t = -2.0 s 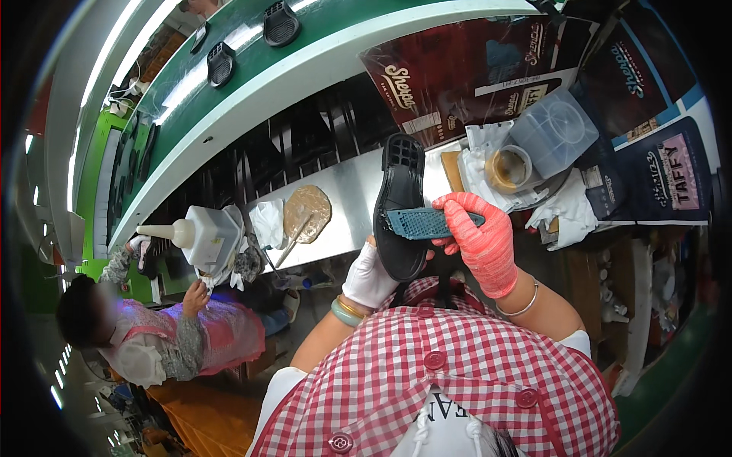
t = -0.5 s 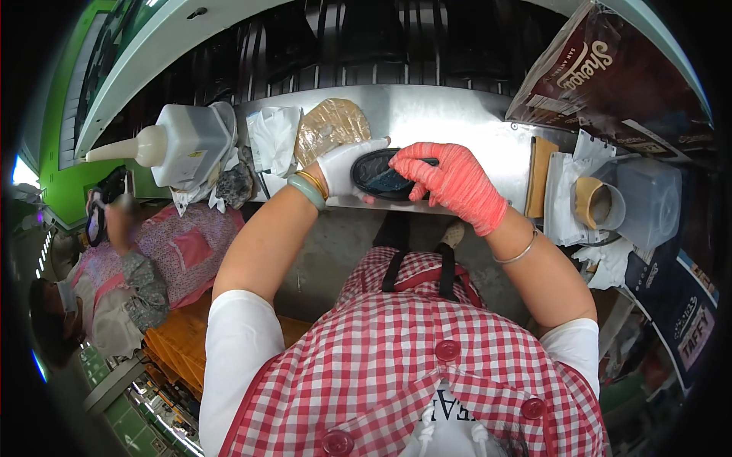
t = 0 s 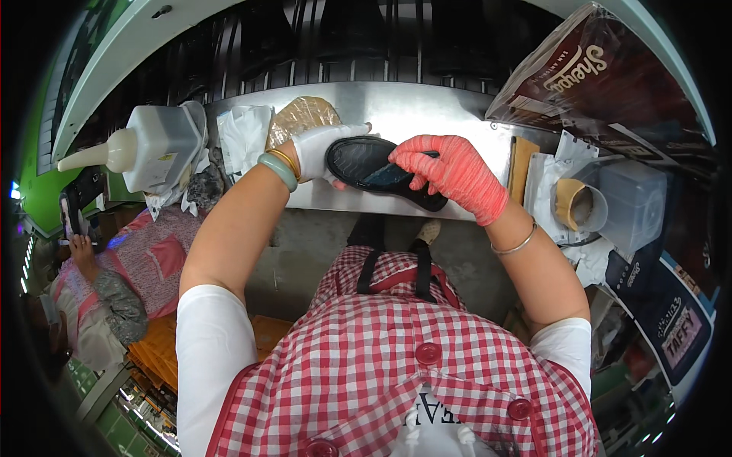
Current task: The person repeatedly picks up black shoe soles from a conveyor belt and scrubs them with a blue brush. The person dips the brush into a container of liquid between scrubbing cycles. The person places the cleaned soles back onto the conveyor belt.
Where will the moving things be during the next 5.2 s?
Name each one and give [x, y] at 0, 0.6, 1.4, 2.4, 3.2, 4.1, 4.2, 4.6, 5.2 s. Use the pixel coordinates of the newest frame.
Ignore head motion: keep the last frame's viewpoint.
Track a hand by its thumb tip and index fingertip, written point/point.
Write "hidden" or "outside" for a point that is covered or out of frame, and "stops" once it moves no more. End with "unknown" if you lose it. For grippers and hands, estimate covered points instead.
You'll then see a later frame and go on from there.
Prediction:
blue brush: [391, 173] [430, 182] [401, 237] [608, 274] [497, 269] [588, 219] [583, 214] [588, 216] [556, 280]
black shoe sole: [383, 171] [388, 169] [394, 212] hidden hidden hidden hidden hidden hidden
black shoe sole: hidden hidden hidden hidden outside [444, 225] [461, 246] [462, 240] [478, 235]
left hand: [360, 144]/[376, 135] [357, 156]/[373, 133] [377, 162]/[404, 198] unknown
right hand: [402, 159]/[397, 161] [445, 175]/[436, 175] [431, 277]/[424, 253] [604, 312]/[618, 280] [478, 298]/[495, 290] [599, 224]/[595, 216] [595, 217]/[589, 210] [605, 223]/[597, 212] [594, 277]/[577, 263]

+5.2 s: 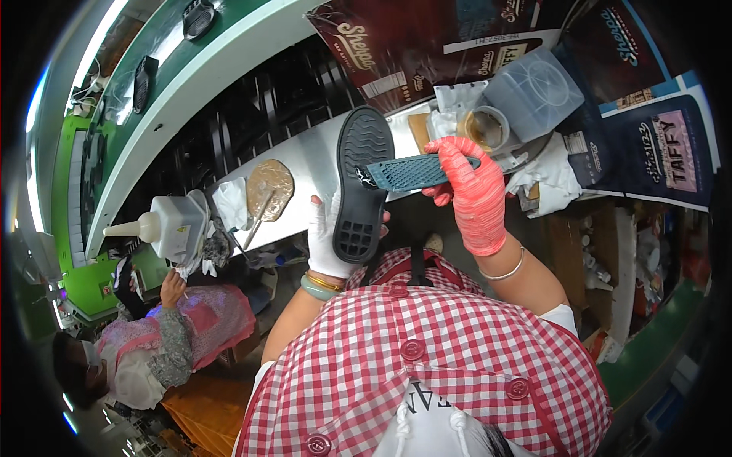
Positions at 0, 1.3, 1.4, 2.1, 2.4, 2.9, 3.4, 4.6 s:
blue brush: [414, 173] [391, 225] [391, 228] [366, 235] [370, 238] [448, 169] [496, 137] [377, 179]
black shoe sole: [363, 185] [372, 177] [379, 181] [387, 240] [391, 243] [355, 187] [357, 188] [350, 171]
left hand: [308, 198]/[362, 187] [318, 182]/[372, 162] [323, 179]/[380, 165] [363, 176]/[407, 204] [364, 177]/[406, 211] [327, 179]/[361, 171] [332, 199]/[362, 193] [316, 210]/[367, 178]
right hand: [449, 148]/[431, 152] [407, 209]/[398, 206] [410, 210]/[401, 207] [361, 212]/[365, 216] [371, 215]/[370, 218] [486, 142]/[473, 149] [511, 128]/[508, 127] [407, 166]/[396, 159]

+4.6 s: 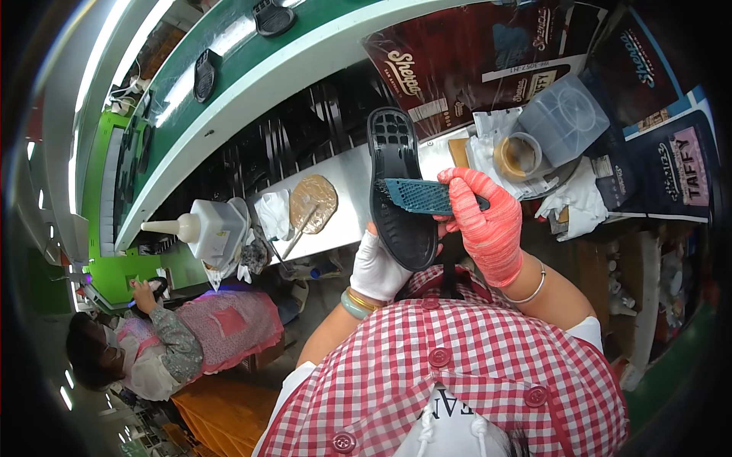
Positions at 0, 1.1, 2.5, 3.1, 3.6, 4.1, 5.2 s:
blue brush: [426, 197] [423, 214] [406, 250] [425, 252] [466, 247] [435, 247] [451, 178]
black shoe sole: [400, 189] [400, 188] [434, 252] [425, 260] [422, 254] [424, 235] [198, 95]
left hand: [367, 222]/[413, 197] [363, 211]/[408, 195] [395, 224]/[422, 235] [384, 230]/[398, 232] [383, 222]/[407, 243] [377, 218]/[411, 236] [142, 125]/[142, 124]
right hand: [453, 186]/[443, 180] [444, 193]/[433, 197] [407, 230]/[408, 232] [424, 235]/[422, 239] [482, 227]/[479, 230] [471, 260]/[465, 239] [479, 201]/[481, 187]

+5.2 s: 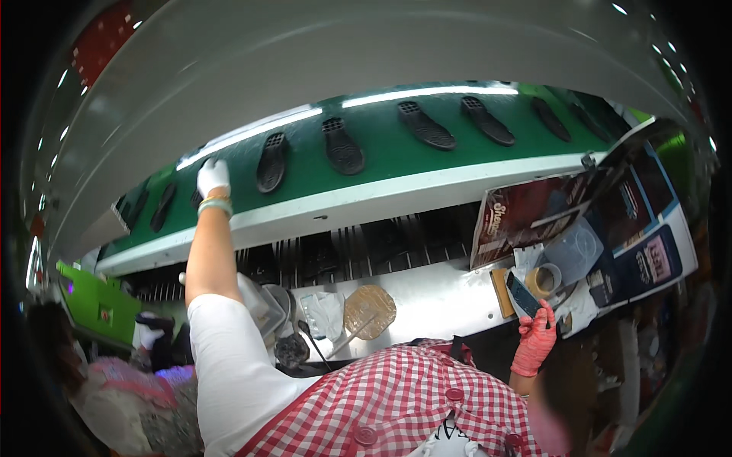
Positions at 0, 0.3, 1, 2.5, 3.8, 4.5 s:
blue brush: [524, 297] [526, 305] [559, 295] [526, 307] [516, 335] [510, 338]
black shoe sole: [200, 191] [212, 174] [294, 179] [487, 311] [500, 320] [502, 350]
left hand: [218, 160]/[213, 159] [217, 184]/[205, 191] [287, 211]/[289, 197] [456, 316]/[482, 309] [481, 320]/[493, 313] [482, 309]/[504, 336]
right hand: [544, 310]/[541, 302] [541, 319]/[539, 314] [572, 294]/[569, 294] [543, 294]/[532, 295] [528, 318]/[518, 323] [515, 324]/[508, 329]

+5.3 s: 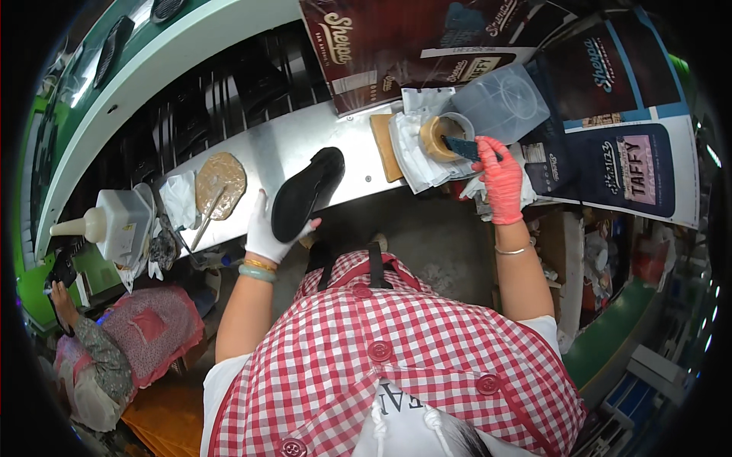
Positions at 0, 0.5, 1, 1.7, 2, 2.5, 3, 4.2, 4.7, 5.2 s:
blue brush: [463, 147] [460, 148] [372, 181] [380, 149] [393, 120] [362, 192] [354, 225] [353, 240] [396, 243] [344, 241]
black shoe sole: [307, 193] [317, 196] [328, 160] [334, 168] [338, 171] [330, 164] [345, 181] [348, 242] [345, 241] [340, 231]
left hand: [266, 194]/[295, 183] [288, 208]/[320, 203] [291, 186]/[335, 169] [300, 210]/[344, 184] [304, 213]/[346, 190] [289, 194]/[335, 177] [308, 195]/[341, 187] [313, 205]/[335, 239] [311, 202]/[335, 237] [319, 197]/[345, 229]
right hand: [483, 142]/[479, 139] [480, 139]/[474, 138] [406, 161]/[389, 158] [413, 140]/[400, 131] [424, 111]/[406, 110] [388, 172]/[374, 176] [373, 202]/[359, 205] [354, 220]/[353, 219] [412, 217]/[406, 221] [386, 268]/[373, 249]

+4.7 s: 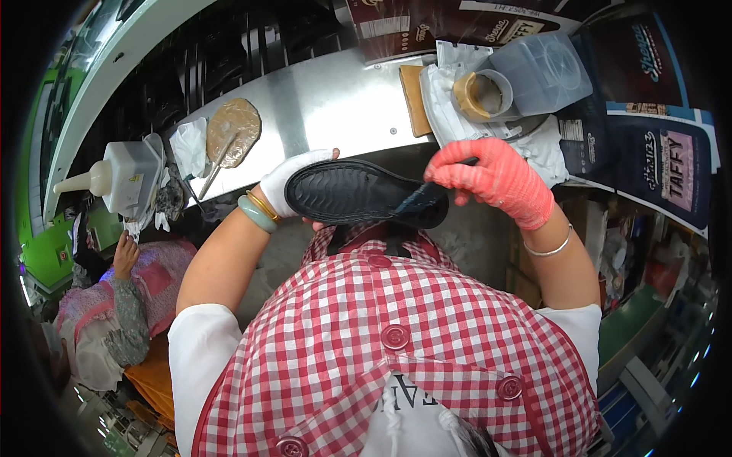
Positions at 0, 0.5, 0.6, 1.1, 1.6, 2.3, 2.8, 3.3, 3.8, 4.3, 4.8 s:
blue brush: [421, 199] [362, 189] [381, 191] [497, 94] [479, 89] [404, 124] [417, 134] [504, 108] [494, 105] [483, 114] [402, 121]
black shoe sole: [364, 194] [359, 182] [358, 179] [313, 123] [96, 60] [103, 24] stops
black shoe sole: hidden hidden hidden hidden [77, 82] [77, 82] [76, 75] [142, 57] [351, 131] [352, 131] [361, 123]
left hand: [330, 148]/[352, 188] [338, 142]/[364, 179] [326, 141]/[359, 175] [259, 158]/[298, 134] [61, 117]/[85, 71] [71, 70]/[70, 83] [75, 78]/[75, 86] [116, 99]/[140, 72] [321, 138]/[352, 135] [314, 130]/[346, 124] [292, 123]/[360, 120]
right hand: [443, 171]/[435, 175] [407, 225]/[395, 201] [425, 225]/[415, 202] [560, 123]/[541, 101] [519, 106]/[508, 92] [445, 143]/[441, 137] [450, 150]/[447, 144] [520, 112]/[518, 110] [511, 103]/[507, 102] [517, 112]/[504, 111] [440, 103]/[421, 104]

